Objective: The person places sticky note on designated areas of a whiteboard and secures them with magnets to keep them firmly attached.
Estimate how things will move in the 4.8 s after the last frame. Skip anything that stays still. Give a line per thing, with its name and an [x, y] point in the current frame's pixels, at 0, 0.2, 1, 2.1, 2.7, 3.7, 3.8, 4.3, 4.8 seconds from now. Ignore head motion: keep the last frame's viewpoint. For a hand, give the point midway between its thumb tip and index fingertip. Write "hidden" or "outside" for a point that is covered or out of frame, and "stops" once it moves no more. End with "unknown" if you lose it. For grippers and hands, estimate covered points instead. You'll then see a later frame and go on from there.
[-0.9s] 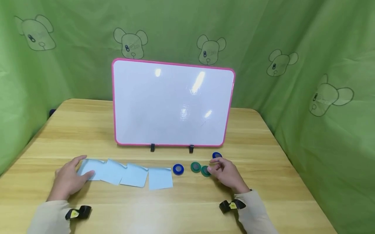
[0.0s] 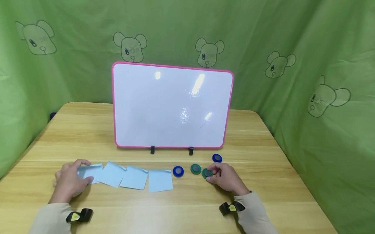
light blue sticky note: [90, 173] [89, 174] [88, 172] [85, 164] [87, 158] [93, 152] [93, 151] [97, 148] [101, 144]
round green magnet: [207, 174] [208, 173] [209, 172] [210, 168] [208, 163] [208, 158] [208, 157] [207, 152] [205, 148]
left hand: [102, 170] [101, 170] [94, 166] [92, 159] [92, 156] [99, 149] [99, 149] [103, 145] [107, 142]
right hand: [216, 174] [217, 173] [219, 171] [217, 166] [219, 163] [219, 158] [219, 158] [218, 153] [216, 149]

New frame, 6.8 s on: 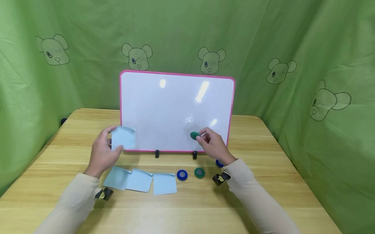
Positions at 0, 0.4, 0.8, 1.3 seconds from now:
light blue sticky note: [123, 138] [125, 136] [128, 133] [130, 130]
round green magnet: [195, 136] [192, 133] [190, 130] [187, 127]
left hand: [129, 136] [131, 134] [134, 131] [136, 129]
right hand: [207, 137] [204, 134] [202, 131] [198, 127]

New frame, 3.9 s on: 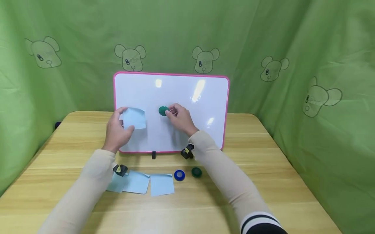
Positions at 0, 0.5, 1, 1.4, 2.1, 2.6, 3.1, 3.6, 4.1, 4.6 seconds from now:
light blue sticky note: [134, 118] [136, 115] [136, 112] [136, 110] [136, 106] [137, 104] stops
round green magnet: [163, 111] [158, 108] [154, 105] [152, 104] [144, 101] [141, 98] [139, 93] stops
left hand: [140, 117] [141, 114] [141, 110] [141, 108] [141, 105] [142, 103] stops
right hand: [177, 112] [171, 109] [167, 106] [165, 105] [158, 103] [155, 99] [153, 95] [155, 93] [156, 94] [158, 95]

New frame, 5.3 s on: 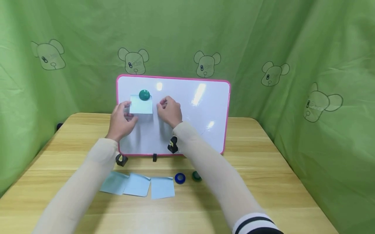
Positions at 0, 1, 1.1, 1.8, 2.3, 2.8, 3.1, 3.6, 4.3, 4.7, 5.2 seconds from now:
light blue sticky note: [115, 183] [115, 183] [115, 183] [115, 183] [115, 183] [116, 183] [116, 183] [115, 183] [115, 184] [116, 181] [113, 174]
left hand: [144, 110] [140, 130] [140, 132] [131, 152] [128, 161] [126, 174] [125, 177] [124, 180] [125, 179] [122, 176] [121, 170]
right hand: [169, 104] [189, 127] [191, 129] [213, 149] [221, 158] [223, 163] [224, 165] [225, 166] [224, 163] [227, 160] [228, 160]

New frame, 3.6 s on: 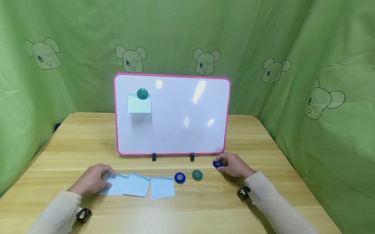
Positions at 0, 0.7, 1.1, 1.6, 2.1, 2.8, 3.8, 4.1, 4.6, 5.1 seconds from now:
light blue sticky note: [114, 184] [114, 184] [115, 182] [112, 175] [115, 168] [127, 163] [139, 154] [142, 152] [147, 149] [151, 145]
round blue magnet: [218, 164] [218, 163] [220, 161] [220, 160] [218, 158] [214, 154] [210, 148] [209, 146] [207, 144] [205, 140]
left hand: [123, 181] [124, 179] [121, 177] [120, 170] [123, 164] [133, 159] [145, 150] [149, 149] [153, 145] [157, 142]
right hand: [225, 165] [225, 162] [227, 159] [229, 159] [227, 157] [223, 153] [219, 146] [219, 145] [217, 142] [214, 138]

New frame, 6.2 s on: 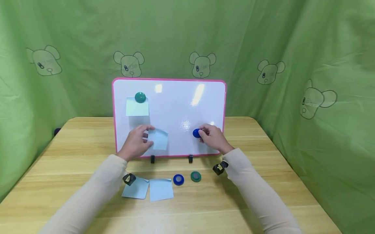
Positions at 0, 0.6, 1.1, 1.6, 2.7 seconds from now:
light blue sticky note: [157, 139] [161, 133] [165, 129] [168, 123] [172, 116]
round blue magnet: [197, 133] [195, 129] [194, 123] [191, 118] [182, 109]
left hand: [164, 135] [168, 130] [171, 126] [175, 120] [177, 113]
right hand: [207, 131] [204, 126] [204, 122] [202, 116] [193, 109]

